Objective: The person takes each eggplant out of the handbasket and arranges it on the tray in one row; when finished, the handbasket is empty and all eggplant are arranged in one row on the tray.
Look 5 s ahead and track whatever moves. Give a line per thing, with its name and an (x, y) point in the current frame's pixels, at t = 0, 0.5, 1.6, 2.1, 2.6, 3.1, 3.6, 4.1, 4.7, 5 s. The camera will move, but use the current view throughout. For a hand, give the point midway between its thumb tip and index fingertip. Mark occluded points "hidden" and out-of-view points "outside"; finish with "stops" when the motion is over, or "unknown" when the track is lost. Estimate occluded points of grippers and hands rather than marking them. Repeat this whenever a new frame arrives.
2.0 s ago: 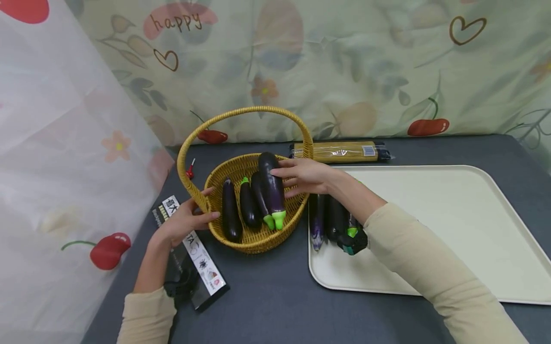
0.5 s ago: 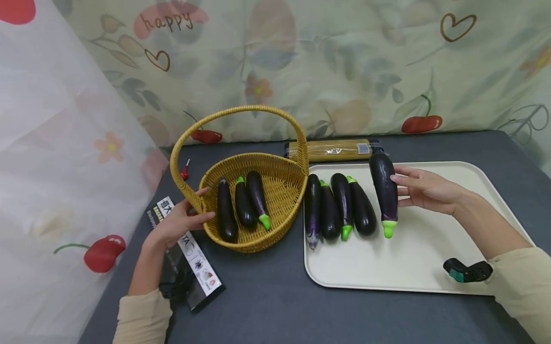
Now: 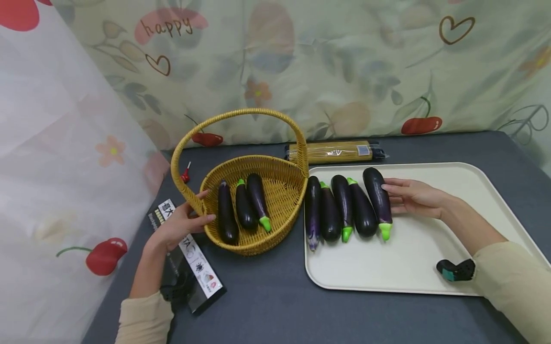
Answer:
purple eggplant with green stem: (379, 200) (376, 201) (377, 205) (367, 205) stops
right hand: (378, 183) (371, 186) (375, 187) (382, 164) (346, 170) (302, 179) (271, 182) (261, 186) (253, 195) (251, 198)

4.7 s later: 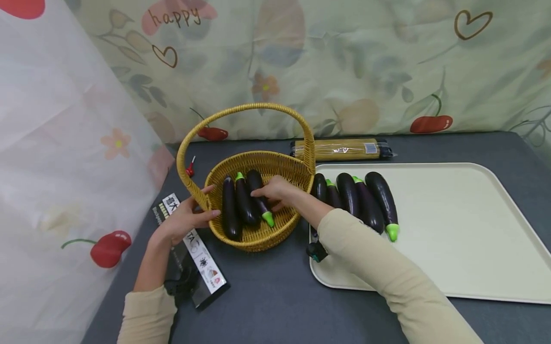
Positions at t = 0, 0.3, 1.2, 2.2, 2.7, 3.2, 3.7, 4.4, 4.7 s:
purple eggplant with green stem: (260, 196) (259, 199) (270, 180) (330, 197) (373, 199) (408, 194) stops
right hand: (258, 191) (256, 195) (272, 172) (330, 189) (373, 192) (406, 188) (404, 191) (402, 191) (414, 182)

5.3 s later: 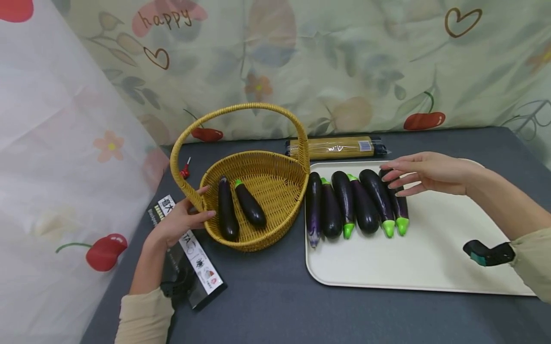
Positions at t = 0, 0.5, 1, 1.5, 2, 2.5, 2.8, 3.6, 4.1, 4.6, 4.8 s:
plump dark eggplant with green stem: (250, 204) (250, 204) (250, 204) (250, 204) (251, 204) (250, 203) (247, 195) (281, 186) (330, 193) (388, 189) (407, 185)
right hand: (381, 168) (320, 176) (277, 184) (258, 192) (251, 200) (248, 204) (249, 194) (288, 181) (335, 189) (390, 186) (407, 185)

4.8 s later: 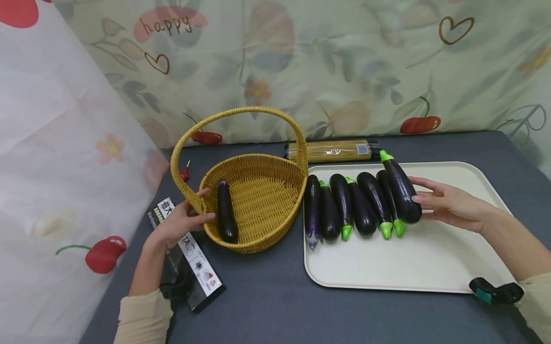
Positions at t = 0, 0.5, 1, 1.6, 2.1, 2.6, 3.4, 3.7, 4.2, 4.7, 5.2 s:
plump dark eggplant with green stem: (402, 188) (412, 198) (412, 201) (413, 203) (403, 200) stops
right hand: (403, 188) (414, 191) (410, 197) (410, 194) (421, 176) (378, 174) (284, 190) (259, 196) (237, 203) (225, 211) (219, 217)

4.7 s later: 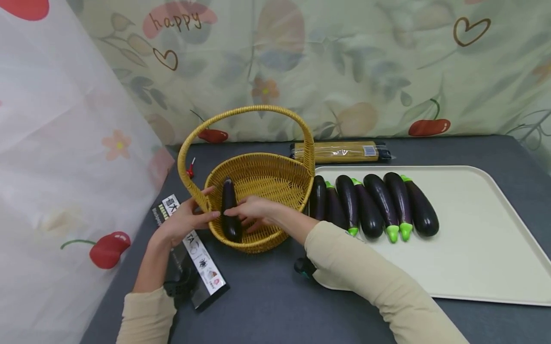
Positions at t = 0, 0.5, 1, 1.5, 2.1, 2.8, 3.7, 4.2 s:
dark eggplant with purple stem: (230, 210) (229, 211) (240, 210) (261, 190) (307, 185) (374, 199) (443, 197) (443, 209)
right hand: (230, 210) (224, 216) (235, 208) (260, 184) (305, 178) (372, 192) (436, 188) (437, 199)

